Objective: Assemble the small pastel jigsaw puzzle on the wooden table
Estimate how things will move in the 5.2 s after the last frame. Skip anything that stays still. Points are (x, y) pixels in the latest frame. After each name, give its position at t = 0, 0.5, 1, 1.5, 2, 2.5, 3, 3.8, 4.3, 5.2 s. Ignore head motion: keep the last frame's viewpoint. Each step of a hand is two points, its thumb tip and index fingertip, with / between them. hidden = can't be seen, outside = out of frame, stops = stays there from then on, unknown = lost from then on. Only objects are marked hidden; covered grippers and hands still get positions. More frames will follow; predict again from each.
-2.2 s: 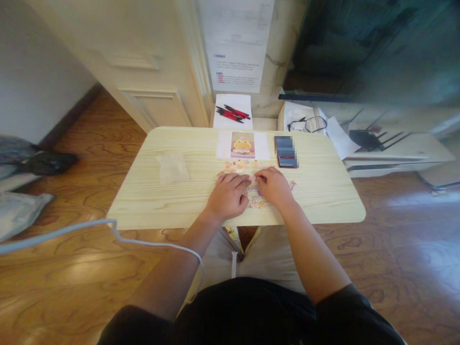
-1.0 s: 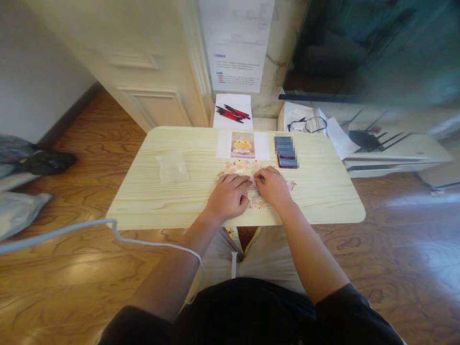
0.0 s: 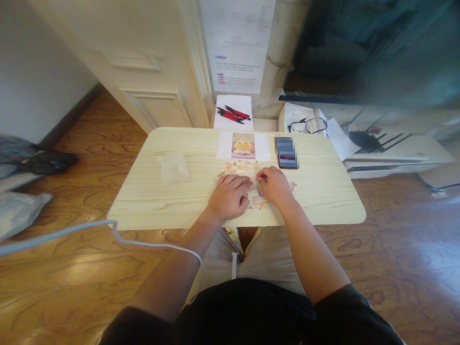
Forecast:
left hand: (246, 196)/(255, 186) (228, 183)/(233, 177) (227, 187)/(229, 179) (243, 193)/(243, 179) (245, 196)/(244, 179) (249, 196)/(249, 177) (227, 185)/(227, 171) (219, 184)/(225, 178) (220, 184)/(228, 177) (233, 193)/(235, 178)
right hand: (261, 177)/(257, 178) (271, 185)/(264, 183) (254, 201)/(249, 196) (248, 208)/(249, 189) (248, 198)/(258, 176) (249, 195)/(260, 174) (254, 196)/(261, 176) (257, 204)/(257, 189) (262, 207)/(263, 191) (280, 203)/(277, 190)

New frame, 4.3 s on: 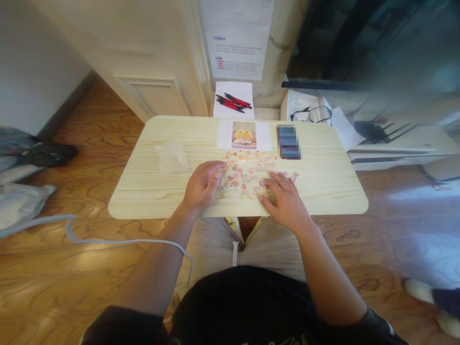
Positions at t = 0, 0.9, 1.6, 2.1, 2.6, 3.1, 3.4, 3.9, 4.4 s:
left hand: (220, 173)/(228, 167) (233, 183)/(235, 168) (252, 194)/(247, 171) (247, 188)/(245, 168) (245, 182)/(243, 162) (250, 178)/(247, 159) (247, 178)/(246, 159) (241, 177)/(242, 162) (246, 185)/(249, 176)
right hand: (263, 197)/(264, 182) (281, 193)/(278, 180) (271, 201)/(273, 184) (252, 197)/(255, 175) (249, 193)/(253, 171) (247, 186)/(252, 167) (251, 180)/(258, 161) (260, 171)/(261, 158) (266, 157)/(266, 157)

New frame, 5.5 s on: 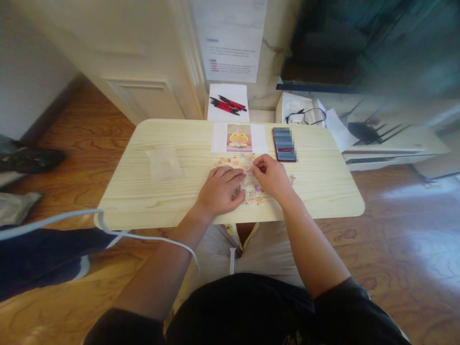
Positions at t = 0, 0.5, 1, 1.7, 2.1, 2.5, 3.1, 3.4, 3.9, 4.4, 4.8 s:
right hand: (255, 168)/(253, 166) (256, 173)/(249, 169) (255, 174)/(247, 172) (256, 172)/(249, 172) (261, 171)/(255, 170) (253, 178)/(248, 176) (260, 173)/(253, 170) (266, 173)/(261, 169) (263, 173)/(259, 172) (262, 172)/(260, 172) (261, 172)/(255, 169)

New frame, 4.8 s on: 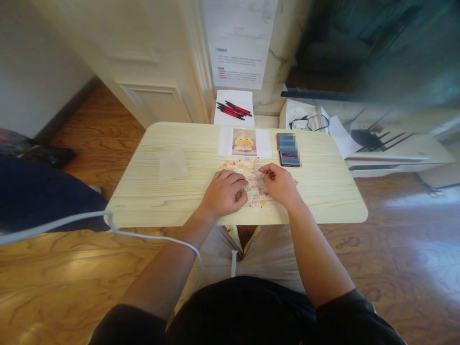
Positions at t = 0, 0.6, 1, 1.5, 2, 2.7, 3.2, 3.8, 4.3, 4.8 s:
small pink and white puzzle piece: (260, 172) (258, 171) (254, 175) (252, 176) (249, 177) (250, 179) (250, 178) (252, 178) (251, 179) hidden
left hand: (244, 193)/(250, 187) (245, 191)/(247, 185) (247, 188)/(247, 179) (246, 183)/(246, 178) (245, 181)/(246, 176) (244, 187)/(249, 182) (244, 189)/(250, 182) (243, 187)/(245, 187) (245, 189)/(248, 181) (243, 183)/(246, 176)
right hand: (265, 176)/(259, 172) (261, 174)/(256, 169) (255, 177)/(253, 174) (259, 177)/(253, 174) (262, 183)/(251, 181) stops

